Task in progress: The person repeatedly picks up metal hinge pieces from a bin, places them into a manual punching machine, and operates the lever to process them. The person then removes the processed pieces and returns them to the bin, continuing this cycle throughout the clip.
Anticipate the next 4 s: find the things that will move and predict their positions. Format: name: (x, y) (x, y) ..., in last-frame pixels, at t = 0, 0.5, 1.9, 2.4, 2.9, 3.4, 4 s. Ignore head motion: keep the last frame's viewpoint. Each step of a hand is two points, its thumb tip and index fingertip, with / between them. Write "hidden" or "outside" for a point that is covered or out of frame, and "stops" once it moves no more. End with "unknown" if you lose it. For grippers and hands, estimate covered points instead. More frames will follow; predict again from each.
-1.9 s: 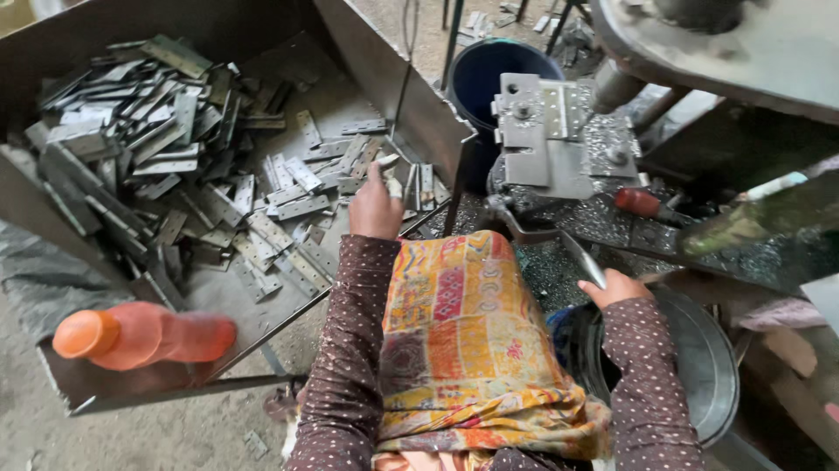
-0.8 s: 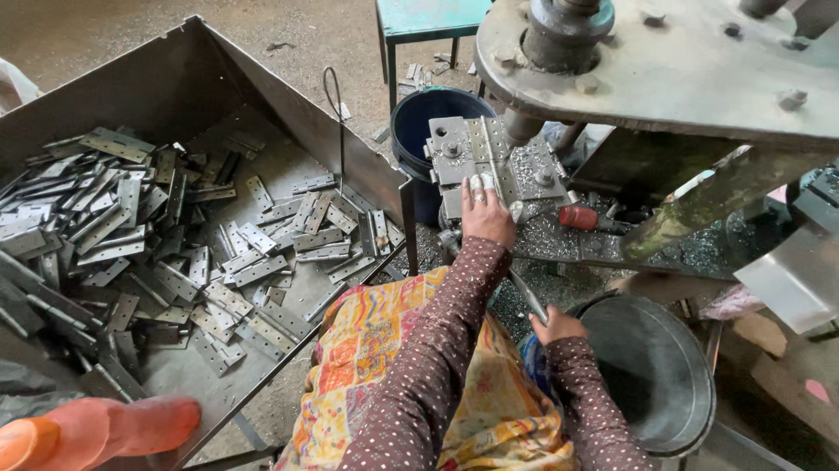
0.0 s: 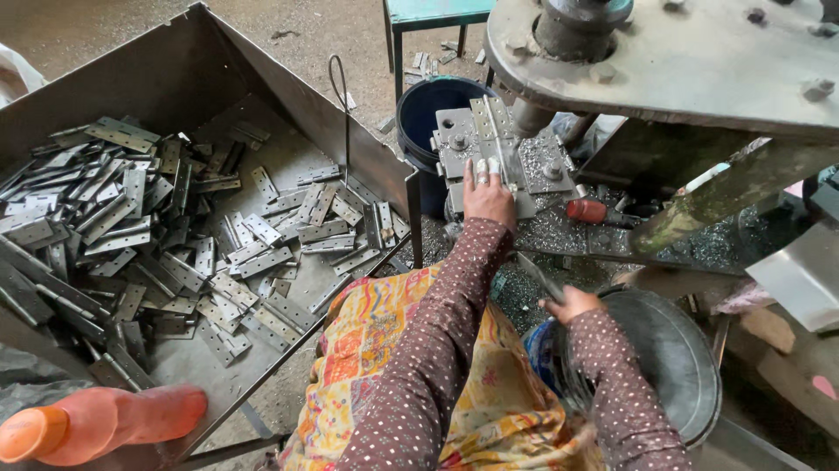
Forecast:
metal lever handle: (541, 279) (539, 285) (545, 261) (543, 262) (546, 275) stops
steel hinge: (501, 161) (495, 150) (512, 178) (497, 189) (506, 174) (509, 171) (502, 160)
left hand: (502, 190)/(497, 179) (501, 190)/(493, 192) (522, 189)/(521, 181) (498, 220)/(488, 189) (512, 200)/(504, 187) (514, 202)/(505, 197) (507, 196)/(500, 198)
right hand: (541, 301)/(561, 298) (535, 308)/(554, 306) (561, 260)/(582, 255) (559, 265)/(576, 260) (540, 300)/(568, 287) (546, 292)/(565, 285) (543, 299)/(567, 292)

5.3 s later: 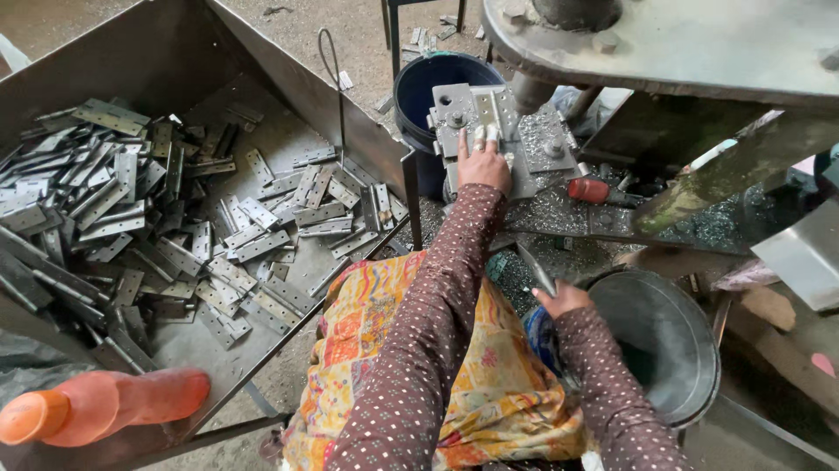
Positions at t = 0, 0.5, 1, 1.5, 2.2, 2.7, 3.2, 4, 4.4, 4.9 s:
metal lever handle: (536, 270) (549, 241) (550, 241) (550, 250) (547, 253) (548, 256) (546, 263) (539, 268) (546, 258) (544, 261)
steel hinge: (288, 296) (288, 296) (294, 284) (300, 220) (493, 189) (501, 156) (503, 155) (497, 133) (498, 124) (498, 116)
left hand: (504, 162)/(496, 170) (343, 235)/(329, 221) (284, 268)/(273, 260) (312, 222)/(293, 192) (494, 215)/(481, 190) (519, 177)/(500, 167) (506, 191)/(500, 185) (501, 165)/(492, 173) (500, 171)/(495, 181) (503, 154)/(497, 163)
right hand: (534, 287)/(556, 286) (554, 270)/(580, 276) (552, 265)/(575, 269) (550, 274)/(574, 272) (545, 275)/(567, 273) (543, 276)/(566, 272) (542, 283)/(564, 281) (539, 288)/(559, 290) (545, 284)/(568, 282) (543, 280)/(563, 282)

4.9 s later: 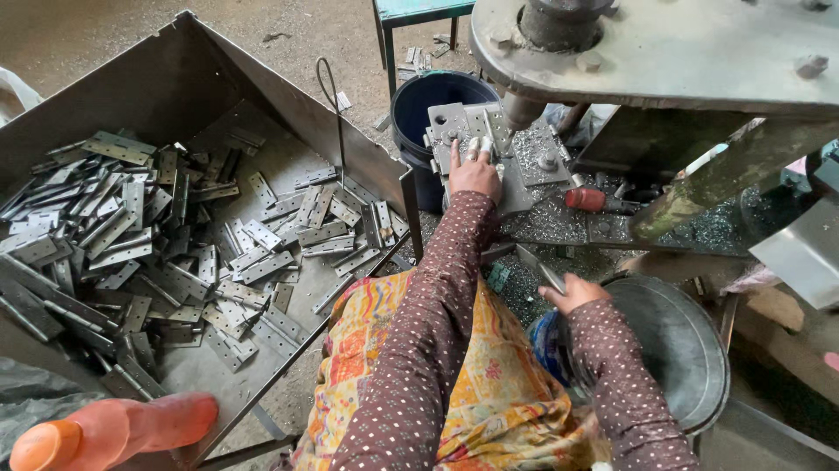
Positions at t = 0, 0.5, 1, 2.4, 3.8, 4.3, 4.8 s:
metal lever handle: (543, 271) (550, 264) (554, 270) (541, 270) (540, 276) (543, 282) (558, 254)
steel hinge: (489, 131) (501, 171) (532, 229) (497, 171) (495, 135) (486, 132) (494, 131)
left hand: (497, 167)/(491, 176) (502, 205)/(498, 183) (518, 223)/(512, 214) (511, 194)/(497, 183) (500, 181)/(492, 179) (507, 191)/(496, 192) (296, 255)/(290, 243)
right hand: (542, 290)/(563, 292) (559, 259)/(578, 255) (574, 249)/(592, 247) (543, 286)/(566, 276) (538, 302)/(558, 295) (544, 302)/(566, 301) (559, 279)/(584, 282)

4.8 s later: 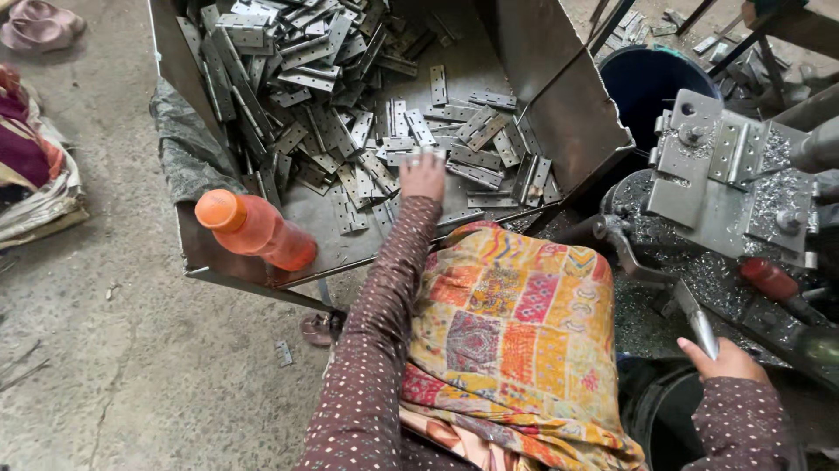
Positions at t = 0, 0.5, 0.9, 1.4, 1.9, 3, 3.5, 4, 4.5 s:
metal lever handle: (696, 318) (693, 319) (683, 320) (678, 323) (682, 320) (661, 331) (652, 330) (651, 332) (715, 333)
steel hinge: (409, 158) (419, 155) (532, 157) (713, 237) (720, 206) (729, 192) (732, 170) (746, 155) (744, 265)
left hand: (438, 169)/(439, 155) (406, 159)/(410, 150) (536, 165)/(530, 138) (689, 268)/(689, 235) (706, 233)/(700, 214) (712, 217)/(697, 213) (706, 207)/(687, 211) (715, 190)/(699, 193) (710, 278)/(723, 258)
right hand: (682, 342)/(705, 360) (681, 343)/(700, 363) (670, 344)/(695, 353) (660, 345)/(691, 354) (666, 337)/(695, 348) (647, 350)/(669, 361) (637, 350)/(655, 358) (634, 350)/(651, 358) (727, 331)/(757, 336)

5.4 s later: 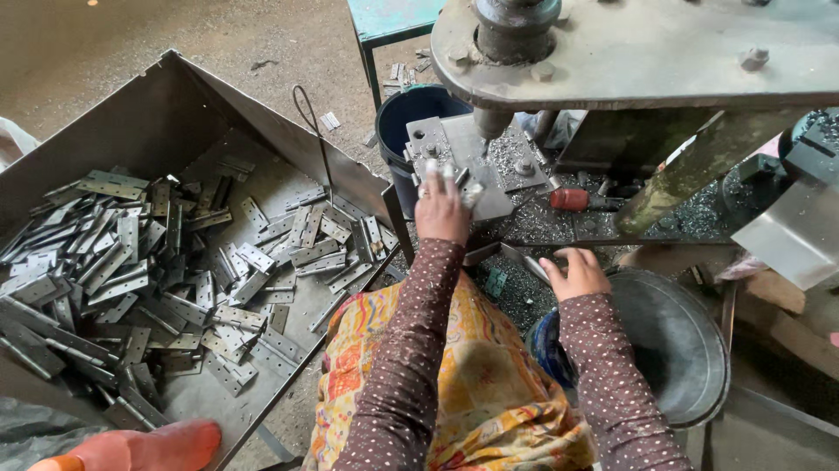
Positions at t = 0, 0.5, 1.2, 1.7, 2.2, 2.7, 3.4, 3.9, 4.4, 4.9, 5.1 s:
metal lever handle: (530, 264) (533, 268) (525, 286) (528, 279) (527, 287) (531, 280) (542, 256) (539, 253) (540, 256) (532, 268) (533, 268)
steel hinge: (455, 183) (481, 185) (476, 180) (475, 159) (472, 154) (469, 140) stops
steel hinge: (277, 355) (277, 355) (277, 355) (277, 355) (277, 355) (277, 355) (277, 355) (270, 330) (286, 336) (378, 204) (461, 185)
left hand: (455, 201)/(446, 182) (502, 204)/(483, 192) (486, 205)/(473, 196) (480, 187)/(473, 188) (480, 186)/(473, 195) (481, 185)/(476, 190) (275, 329)/(262, 320) (270, 315)/(269, 307) (279, 332)/(275, 322) (356, 222)/(347, 198) (451, 195)/(444, 175)
right hand: (542, 263)/(559, 256) (543, 266)/(560, 262) (527, 310)/(546, 307) (532, 303)/(550, 296) (529, 305)/(549, 301) (532, 303)/(553, 305) (546, 282)/(573, 286) (543, 278)/(566, 276) (541, 280)/(566, 277) (536, 292)/(560, 288) (533, 291)/(557, 287)

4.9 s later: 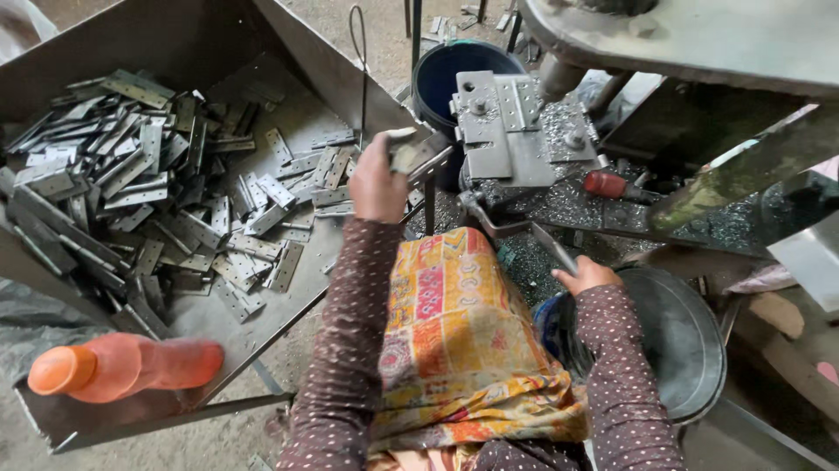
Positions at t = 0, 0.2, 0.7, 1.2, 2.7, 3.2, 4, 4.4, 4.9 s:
metal lever handle: (554, 249) (556, 249) (556, 245) (551, 257) (543, 270) (546, 263) (555, 246) stops
steel hinge: (419, 154) (506, 149) (520, 148) (517, 153) (514, 125) (516, 109) (537, 185) (512, 154) (526, 164)
left hand: (394, 169)/(390, 141) (494, 157)/(490, 135) (527, 179)/(520, 171) (525, 179)/(516, 172) (515, 154)/(506, 159) (518, 147)/(510, 156) (532, 200)/(533, 196) (527, 175)/(530, 155) (529, 195)/(523, 172)
right hand: (555, 272)/(579, 272) (552, 270)/(576, 270) (554, 268)/(579, 265) (551, 280)/(570, 280) (543, 290)/(562, 291) (546, 284)/(568, 286) (574, 246)/(593, 244) (573, 251)/(587, 247) (572, 253)/(585, 256)

